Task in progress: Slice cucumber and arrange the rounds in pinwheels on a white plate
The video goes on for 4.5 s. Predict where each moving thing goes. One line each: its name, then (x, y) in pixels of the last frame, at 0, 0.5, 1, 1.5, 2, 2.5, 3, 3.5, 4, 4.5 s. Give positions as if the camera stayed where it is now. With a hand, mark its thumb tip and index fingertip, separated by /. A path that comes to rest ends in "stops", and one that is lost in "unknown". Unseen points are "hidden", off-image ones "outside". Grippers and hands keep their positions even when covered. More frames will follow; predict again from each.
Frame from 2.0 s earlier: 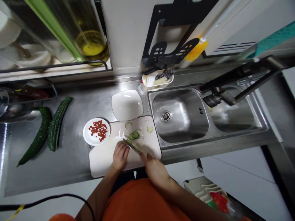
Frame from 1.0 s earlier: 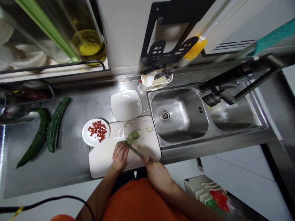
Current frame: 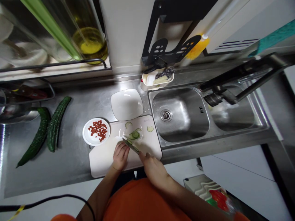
kitchen knife with black handle: (137, 151) (136, 149) (135, 148) (133, 147) (134, 146) (138, 149) (141, 147) (151, 155) (155, 160) (156, 161)
dark green cucumber end: (126, 143) (126, 144) (126, 144) (126, 145) (125, 147) (99, 152) stops
left hand: (128, 149)/(129, 146) (128, 149)/(130, 146) (128, 149)/(130, 146) (128, 150)/(131, 147) (127, 150)/(127, 145) (102, 154)/(97, 151) (130, 158)/(133, 150) (132, 146)/(135, 141) (133, 141)/(137, 135) (133, 141)/(136, 138)
right hand: (148, 159)/(140, 154) (146, 157)/(139, 154) (144, 155)/(138, 152) (142, 153)/(136, 151) (142, 152)/(136, 147) (142, 153)/(137, 147) (144, 151)/(138, 145) (151, 159)/(145, 155) (159, 165)/(153, 162) (160, 167)/(154, 163)

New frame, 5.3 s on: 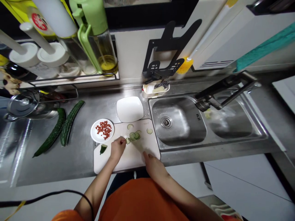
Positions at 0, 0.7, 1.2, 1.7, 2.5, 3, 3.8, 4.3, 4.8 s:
kitchen knife with black handle: (143, 152) (141, 151) (143, 154) (145, 156) (145, 155) (145, 155) (148, 156) (144, 154) (143, 154)
thin cucumber slice: (128, 141) (128, 141) (128, 141) (119, 139) stops
thin cucumber slice: hidden hidden hidden hidden (133, 136) (133, 136) (131, 142) (130, 144) (129, 144)
left hand: (124, 141)/(125, 144) (124, 141)/(125, 143) (124, 141)/(125, 143) (116, 140)/(116, 140) (131, 140)/(133, 135) (133, 138)/(134, 137) (130, 143)/(131, 142) (126, 144)/(128, 146) (126, 144)/(127, 145)
right hand: (151, 161)/(144, 156) (147, 159)/(141, 156) (151, 165)/(145, 161) (156, 167)/(148, 162) (156, 166)/(148, 161) (156, 166)/(148, 161) (161, 169)/(152, 162) (152, 164)/(145, 159) (151, 164)/(144, 161)

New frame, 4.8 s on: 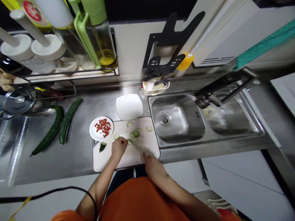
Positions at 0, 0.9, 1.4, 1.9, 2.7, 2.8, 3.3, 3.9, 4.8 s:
kitchen knife with black handle: (142, 151) (145, 157) (146, 156) (146, 156) (147, 156) (146, 156) (147, 156) (146, 155) (144, 152)
thin cucumber slice: (129, 142) (129, 141) (118, 137) stops
left hand: (126, 141)/(127, 143) (126, 142)/(127, 144) (115, 138)/(116, 139) (116, 138)/(116, 135) (135, 136)/(138, 135) (136, 136)/(138, 135) (132, 133)/(133, 133) (129, 142)/(131, 141) (126, 141)/(127, 142)
right hand: (151, 161)/(144, 158) (155, 167)/(148, 164) (157, 167)/(149, 163) (157, 167)/(149, 163) (158, 168)/(149, 161) (158, 168)/(149, 161) (158, 168)/(149, 161) (159, 167)/(149, 161) (155, 163)/(147, 156)

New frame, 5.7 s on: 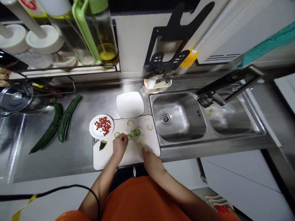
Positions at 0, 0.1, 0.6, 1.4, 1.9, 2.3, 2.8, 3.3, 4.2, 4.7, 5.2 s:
kitchen knife with black handle: (141, 147) (141, 147) (141, 148) (145, 151) (146, 151) (146, 152) (146, 151) (146, 152) (145, 152) (141, 151) (139, 151)
thin cucumber slice: (129, 137) (129, 137) (129, 137) (118, 135) stops
thin cucumber slice: hidden hidden hidden hidden (133, 133) (133, 133) hidden hidden (128, 140) stops
left hand: (126, 137)/(127, 138) (126, 137)/(127, 138) (126, 137)/(127, 138) (116, 137)/(116, 137) (115, 136)/(115, 134) (132, 135)/(134, 133) (138, 135)/(137, 135) (139, 134)/(137, 135) (126, 139)/(126, 141) stops
right hand: (149, 155)/(144, 153) (149, 155)/(143, 152) (149, 157)/(144, 153) (157, 163)/(148, 156) (157, 163)/(149, 157) (157, 163)/(149, 157) (156, 162)/(149, 158) (156, 162)/(149, 158) (157, 162)/(149, 156) (150, 159)/(143, 156) (147, 158)/(142, 156)

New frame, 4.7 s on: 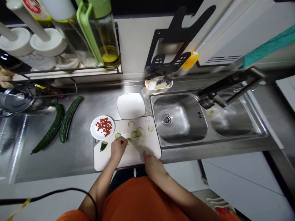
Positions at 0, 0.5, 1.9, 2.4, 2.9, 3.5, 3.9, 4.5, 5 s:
kitchen knife with black handle: (142, 152) (140, 152) (144, 156) (144, 156) (145, 155) (145, 155) (145, 155) (146, 154) (148, 152)
thin cucumber slice: (129, 141) (129, 141) (119, 135) stops
left hand: (125, 141)/(126, 143) (125, 140)/(126, 142) (116, 137)/(116, 137) (117, 136)/(118, 134) (136, 137)/(136, 136) (134, 136)/(135, 135) (131, 136)/(131, 137) (131, 134)/(132, 133) (132, 130)/(133, 129)
right hand: (151, 160)/(144, 157) (148, 160)/(143, 158) (154, 166)/(147, 162) (155, 167)/(148, 162) (155, 166)/(148, 161) (155, 165)/(148, 160) (156, 165)/(148, 161) (157, 165)/(149, 158) (153, 157)/(150, 150)

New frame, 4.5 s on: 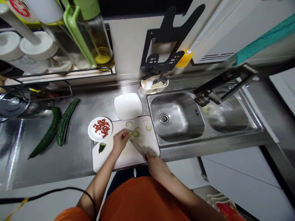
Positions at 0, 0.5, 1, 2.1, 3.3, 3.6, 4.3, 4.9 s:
kitchen knife with black handle: (144, 154) (146, 151) (146, 151) (140, 151) (138, 149) (141, 152) (142, 152) (143, 154)
thin cucumber slice: (130, 133) (131, 130) (128, 139) (127, 139) (127, 140) (127, 139) (117, 136) hidden
left hand: (129, 134)/(129, 134) (129, 130)/(130, 129) (127, 139)/(129, 140) (124, 140)/(125, 141) (124, 140)/(125, 142) (125, 139)/(125, 142) (114, 139)/(115, 139) (121, 136)/(121, 133)
right hand: (155, 164)/(147, 158) (152, 157)/(148, 150) (152, 157)/(148, 150) (148, 159)/(143, 156) (146, 156)/(141, 155) (151, 161)/(145, 158) (153, 164)/(146, 158) (153, 164)/(146, 159)

